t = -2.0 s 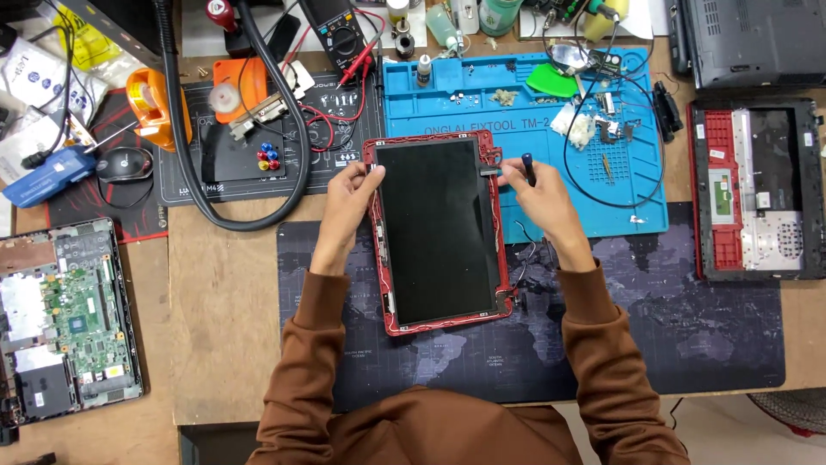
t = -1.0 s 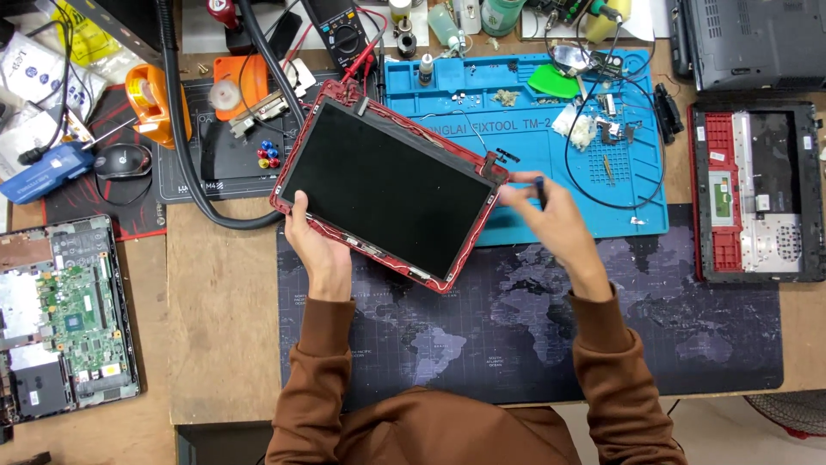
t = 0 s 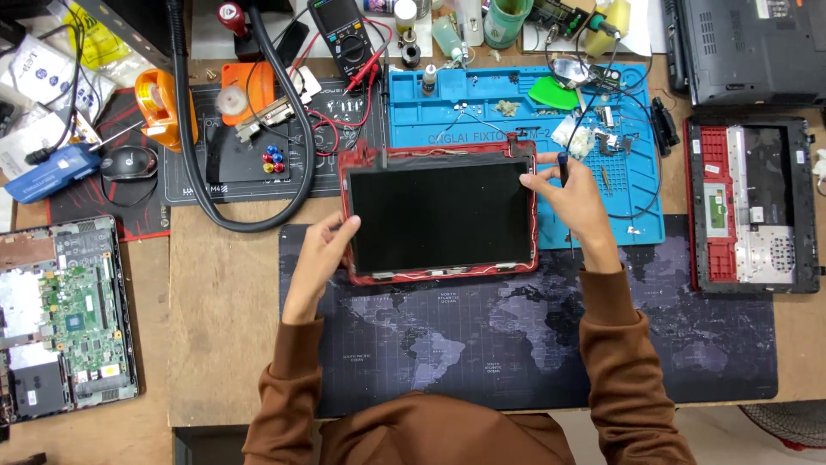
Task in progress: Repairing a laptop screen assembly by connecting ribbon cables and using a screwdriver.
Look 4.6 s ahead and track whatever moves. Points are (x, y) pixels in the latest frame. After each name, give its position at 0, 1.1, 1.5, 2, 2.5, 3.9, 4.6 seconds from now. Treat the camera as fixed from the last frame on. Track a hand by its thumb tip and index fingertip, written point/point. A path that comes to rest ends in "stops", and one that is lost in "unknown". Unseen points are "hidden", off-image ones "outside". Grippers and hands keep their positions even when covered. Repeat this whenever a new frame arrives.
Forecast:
dark blue precision screwdriver: (564, 176) (514, 126) (549, 124) (616, 174) (608, 181) (601, 173) (600, 158)
left hand: (357, 217)/(357, 230) (372, 238)/(366, 259) (373, 228)/(374, 256) (468, 216)/(494, 198) (532, 199)/(544, 196) (588, 183)/(580, 180) (584, 183)/(594, 184)
right hand: (526, 177)/(535, 160) (488, 146)/(505, 142) (552, 145)/(533, 114) (616, 174)/(671, 155) (609, 181)/(649, 168) (580, 180)/(613, 166) (600, 160)/(616, 152)

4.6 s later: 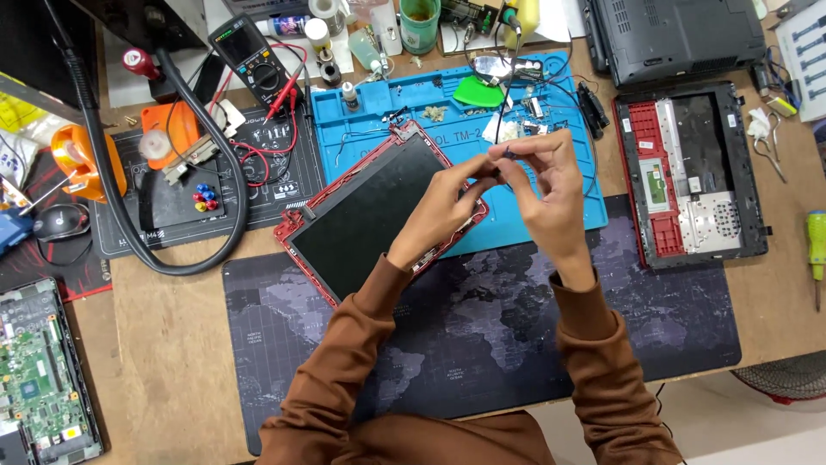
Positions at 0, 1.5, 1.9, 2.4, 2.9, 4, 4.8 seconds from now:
dark blue precision screwdriver: (503, 158) (533, 154) (527, 151) hidden hidden hidden hidden
left hand: (500, 181)/(507, 182) (464, 203)/(464, 190) (440, 196)/(433, 193) (391, 160)/(387, 159) (387, 159)/(385, 161) stops
right hand: (505, 158)/(516, 150) (546, 142)/(580, 124) (523, 155)/(527, 125) (448, 133)/(429, 123) (424, 96)/(405, 92) (424, 99)/(400, 95) (397, 128)/(394, 125)

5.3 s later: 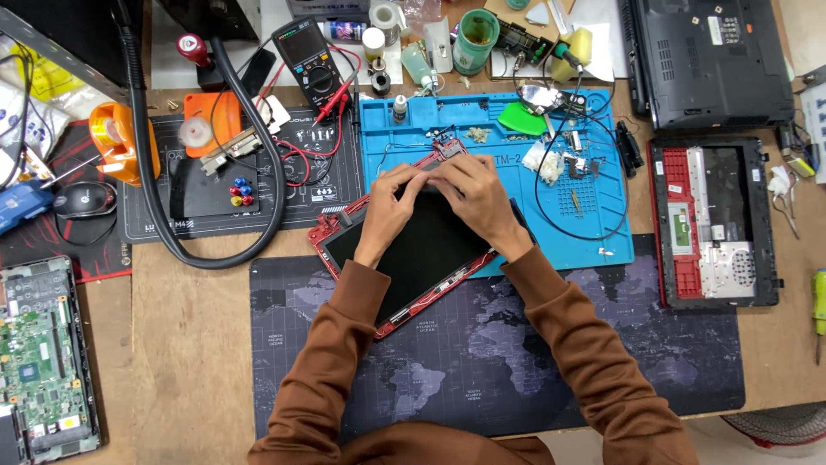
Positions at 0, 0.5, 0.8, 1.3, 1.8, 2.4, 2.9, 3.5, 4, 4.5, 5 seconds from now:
red-framed laptop screen assembly: (412, 240) (412, 240) (412, 240) (412, 240) (412, 240) (412, 240) (418, 232) (415, 222) stops
dark blue precision screwdriver: (520, 216) (520, 216) (520, 216) (520, 216) (520, 216) (530, 217) (517, 220) (495, 216) (368, 286) (350, 287) (318, 297)
left hand: (427, 173)/(436, 184) (430, 174)/(444, 172) (430, 176)/(442, 176) (432, 180)/(440, 185) (425, 191)/(438, 186) (290, 244)/(299, 235) (320, 236)/(315, 219) (319, 230)/(327, 217) (331, 279)/(348, 270) stops
right hand: (430, 178)/(431, 177) (465, 114)/(463, 112) (457, 113)/(457, 115) (480, 112)/(469, 95) (528, 233)/(529, 201) (533, 225)/(531, 201) (512, 219)/(515, 210) (485, 222)/(496, 198) (367, 288)/(384, 274) (346, 293)/(358, 282) (318, 308)/(314, 302)

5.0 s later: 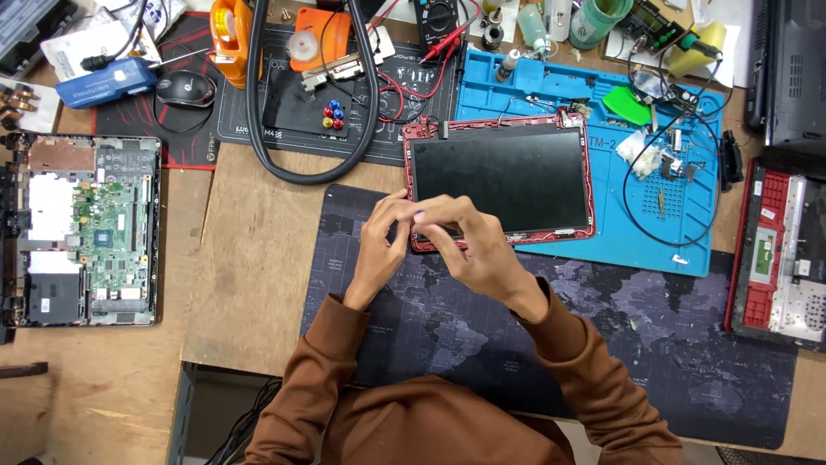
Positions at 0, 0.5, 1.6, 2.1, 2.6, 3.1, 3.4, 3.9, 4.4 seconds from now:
dark blue precision screwdriver: (421, 217) (414, 216) (414, 217) (432, 203) (458, 186) (594, 157) (608, 163) (615, 166) (618, 165)
left hand: (406, 214)/(423, 212) (404, 214)/(421, 213) (403, 218)/(423, 215) (406, 216)/(422, 213) (415, 215)/(415, 212) (444, 191)/(446, 192) (530, 122)/(530, 124) (549, 86)/(547, 88) (546, 84)/(550, 85)
right hand: (415, 229)/(416, 221) (414, 228)/(424, 222) (420, 229)/(422, 215) (442, 202)/(446, 182) (473, 184)/(499, 159) (597, 156)/(590, 136) (603, 164)/(601, 146) (608, 167)/(605, 148) (610, 166)/(607, 147)

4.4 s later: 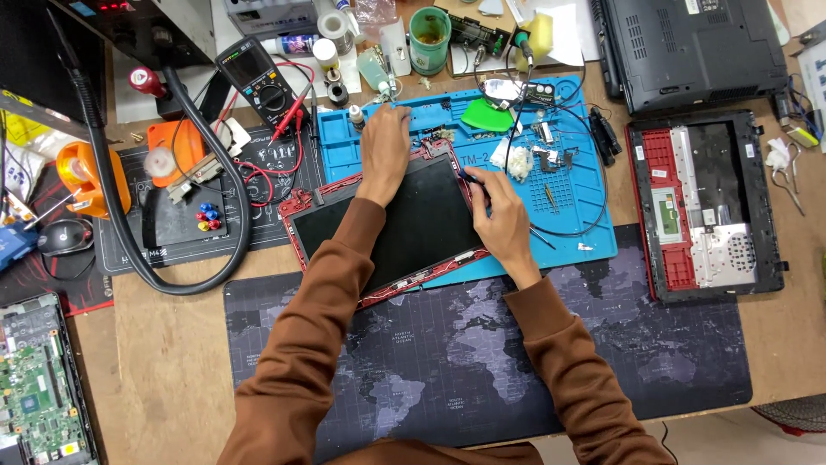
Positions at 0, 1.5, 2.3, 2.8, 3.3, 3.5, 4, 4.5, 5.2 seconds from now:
red-framed laptop screen assembly: (387, 223) (386, 224) (376, 235) (368, 235) stops
dark blue precision screwdriver: (476, 186) (477, 188) (455, 190) (271, 216) (245, 211) (245, 212) (203, 217) (201, 223) (218, 218)
left hand: (405, 118)/(411, 117) (405, 129)/(411, 125) (280, 210)/(290, 197) (256, 230)/(264, 209) (255, 239)/(267, 208) stops
right hand: (474, 186)/(464, 170) (473, 187)/(464, 170) (461, 193)/(448, 175) (277, 218)/(283, 196) (250, 212)/(251, 195) (249, 210)/(250, 193) (198, 214)/(184, 201) (205, 217)/(198, 209) (214, 218)/(212, 202)

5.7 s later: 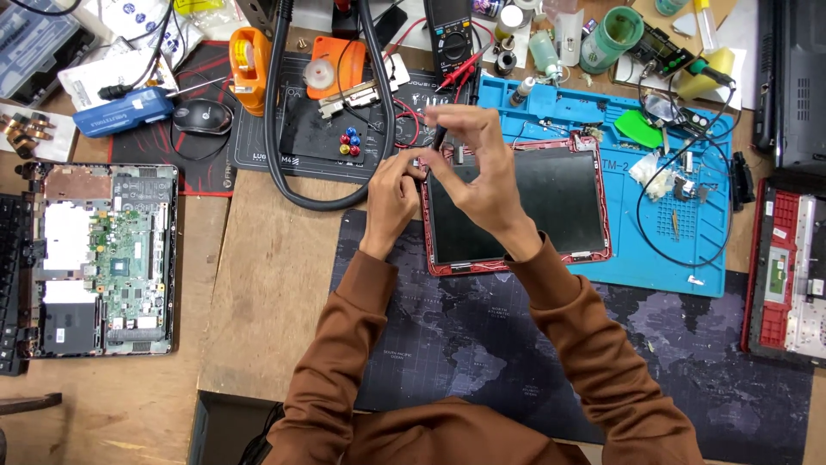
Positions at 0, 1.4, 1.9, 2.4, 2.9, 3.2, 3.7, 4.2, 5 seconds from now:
red-framed laptop screen assembly: (515, 207) (516, 208) (525, 209) (527, 205) (528, 206) (528, 206) (537, 201) (515, 206) (517, 205)
dark blue precision screwdriver: (438, 139) (568, 113) (619, 178) (624, 183) (627, 185) (627, 186) (640, 186) (757, 124) (679, 106)
left hand: (402, 179)/(428, 152) (416, 163)/(419, 163) (462, 164)/(462, 167) (566, 117)/(560, 120) (560, 107)/(554, 109) (555, 102)/(554, 107) (568, 147)/(587, 126) (568, 161)/(585, 142) (566, 159)/(590, 146)
right hand: (421, 151)/(441, 120) (563, 118)/(613, 89) (622, 182)/(615, 161) (624, 188)/(621, 166) (625, 186)/(622, 168) (626, 187)/(622, 168) (635, 187)/(637, 166) (762, 119)/outside (673, 89)/(718, 84)

